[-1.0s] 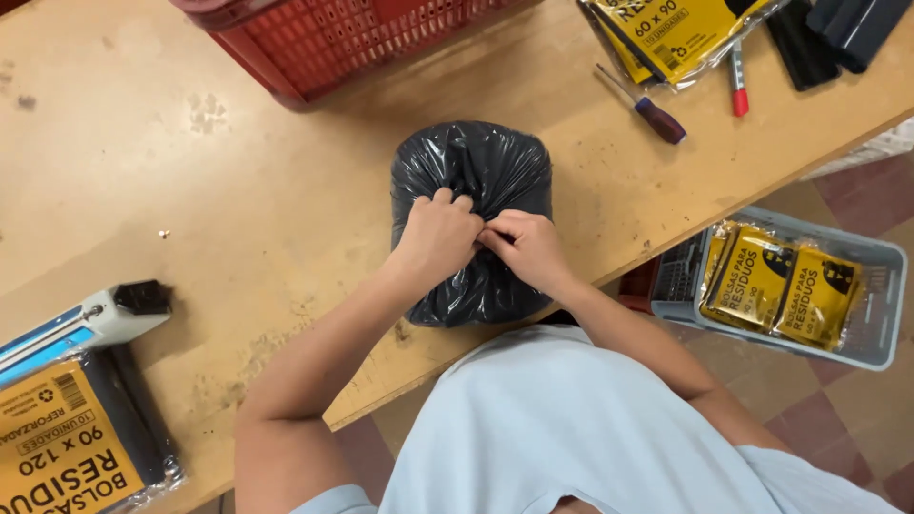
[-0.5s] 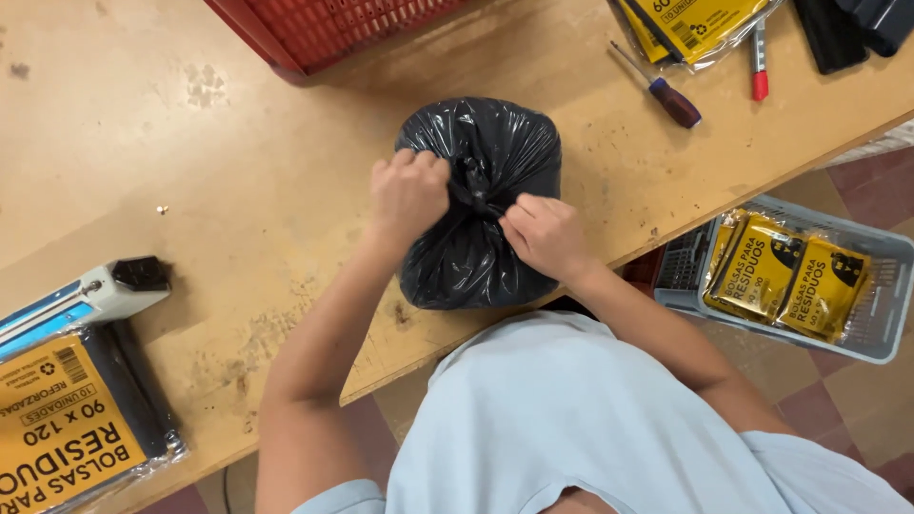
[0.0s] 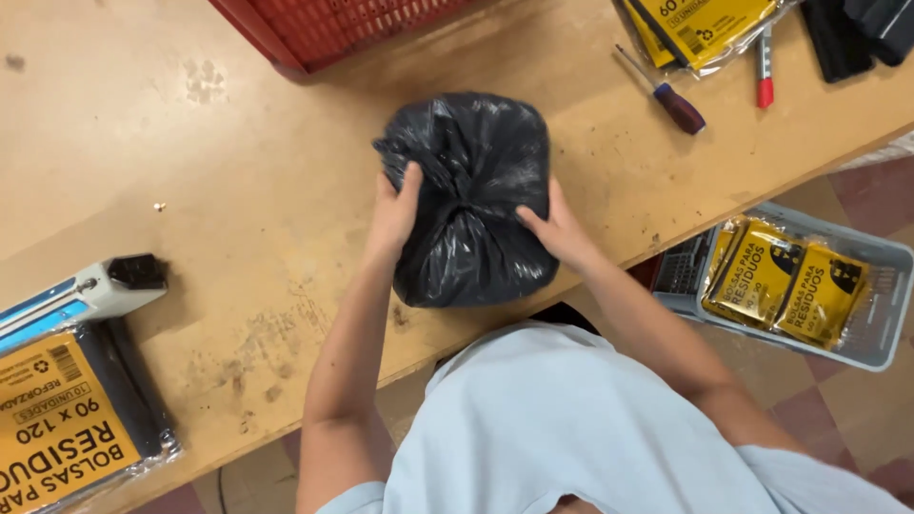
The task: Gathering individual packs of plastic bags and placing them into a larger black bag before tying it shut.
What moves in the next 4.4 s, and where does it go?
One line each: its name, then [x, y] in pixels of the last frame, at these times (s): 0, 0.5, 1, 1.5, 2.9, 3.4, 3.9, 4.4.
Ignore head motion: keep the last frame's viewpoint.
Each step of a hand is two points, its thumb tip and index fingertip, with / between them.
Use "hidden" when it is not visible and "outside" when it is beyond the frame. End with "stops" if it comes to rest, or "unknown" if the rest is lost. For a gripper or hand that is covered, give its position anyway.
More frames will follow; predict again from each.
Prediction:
filled black plastic bag: [468, 200] [413, 157] [423, 152] [434, 158] [413, 156] [421, 153] stops
red and grey marker: [765, 67] [765, 67] [796, 35] [728, 201] [527, 296] [752, 152] [797, 110] [776, 79]
red marker cap: [765, 93] [765, 93] [695, 166] [636, 227] [442, 213] [580, 205] [656, 171] [738, 123]
left hand: [418, 152]/[385, 158] [401, 149]/[324, 133] [443, 153]/[401, 118] [626, 258]/[592, 240] [453, 203]/[437, 193] [563, 215]/[548, 206] [624, 186]/[604, 195] [592, 233]/[573, 250]
right hand: [513, 198]/[538, 156] [462, 136]/[473, 95] [733, 62]/[750, 59] [640, 212]/[643, 184] [501, 258]/[489, 251] [589, 168]/[587, 159] [627, 157]/[628, 158] [718, 87]/[732, 94]

